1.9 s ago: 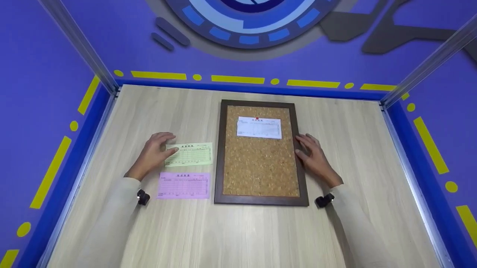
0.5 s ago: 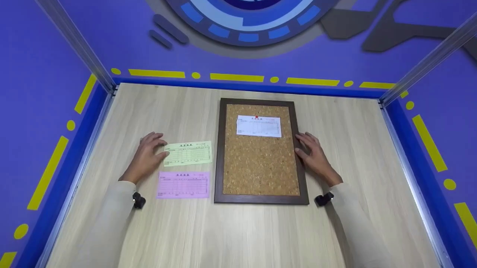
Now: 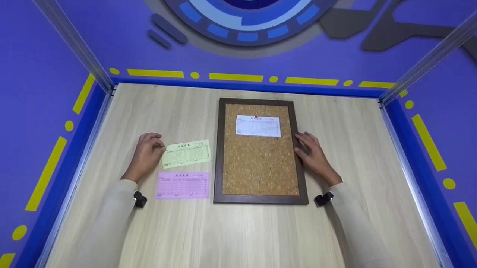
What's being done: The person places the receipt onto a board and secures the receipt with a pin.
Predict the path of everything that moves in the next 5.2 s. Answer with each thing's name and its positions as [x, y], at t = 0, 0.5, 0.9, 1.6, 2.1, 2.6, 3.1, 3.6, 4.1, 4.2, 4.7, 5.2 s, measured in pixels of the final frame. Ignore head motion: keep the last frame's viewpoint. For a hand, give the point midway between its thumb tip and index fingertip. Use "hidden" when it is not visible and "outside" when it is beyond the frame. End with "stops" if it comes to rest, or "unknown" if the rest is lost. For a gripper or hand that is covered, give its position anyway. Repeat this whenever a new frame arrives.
green receipt: [186, 154] [185, 152] [185, 151] [188, 147] [188, 143] [189, 137] [191, 137] [194, 136] [197, 136] [198, 136] [205, 136] [212, 134]
left hand: [167, 151] [167, 146] [167, 144] [171, 139] [172, 137] [172, 135] [174, 134] [176, 133] [179, 133] [180, 133] [186, 132] [194, 131]

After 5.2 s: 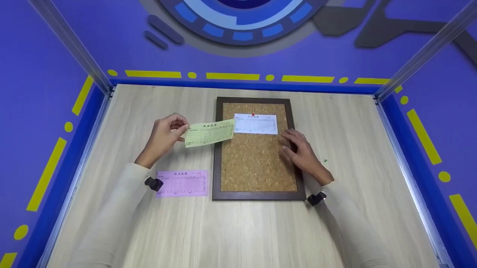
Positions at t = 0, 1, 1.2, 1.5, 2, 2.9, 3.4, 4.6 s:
green receipt: [209, 132] [229, 132] [232, 132] [236, 133] [243, 134] [251, 136] [253, 140] [256, 143]
left hand: [192, 130] [211, 127] [215, 127] [220, 127] [226, 128] [233, 131] [234, 133] [239, 136]
right hand: [284, 143] [277, 145] [276, 145] [274, 145] [271, 144] [275, 149] [276, 152] [280, 155]

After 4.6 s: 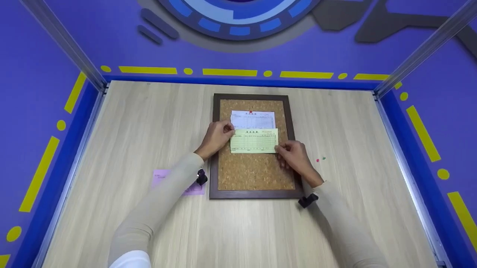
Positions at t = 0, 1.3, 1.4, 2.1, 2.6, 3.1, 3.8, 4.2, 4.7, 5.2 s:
right hand: [278, 152] [280, 154] [280, 154] [280, 154] [279, 154] [280, 154] [285, 153] [293, 151] [300, 148] [306, 150]

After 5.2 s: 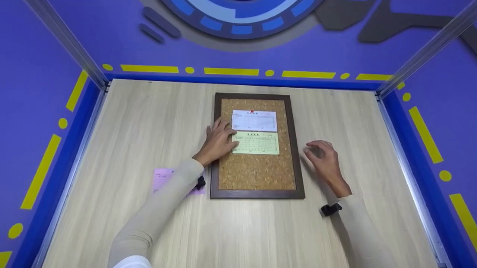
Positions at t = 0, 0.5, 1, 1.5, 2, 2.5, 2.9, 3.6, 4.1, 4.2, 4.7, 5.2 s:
red push pin: [319, 160] [319, 160] [319, 160] [319, 160] [319, 160] [319, 160] [319, 159] [319, 159] [316, 155] [315, 155] [311, 147] [303, 144]
right hand: [308, 150] [313, 153] [318, 156] [320, 159] [321, 162] [321, 163] [321, 164] [321, 164] [318, 159] [318, 157] [314, 151] [306, 148]

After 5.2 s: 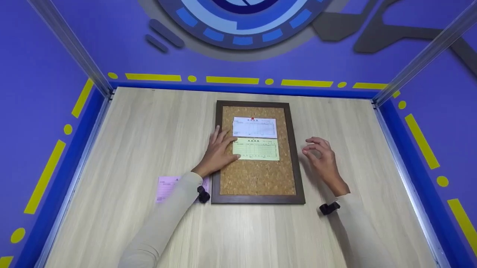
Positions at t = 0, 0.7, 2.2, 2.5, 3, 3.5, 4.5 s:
red push pin: [303, 150] [295, 146] [280, 144] [278, 144] [274, 142] [268, 141] [259, 140]
right hand: [305, 154] [297, 151] [283, 149] [281, 149] [277, 148] [270, 146] [262, 144]

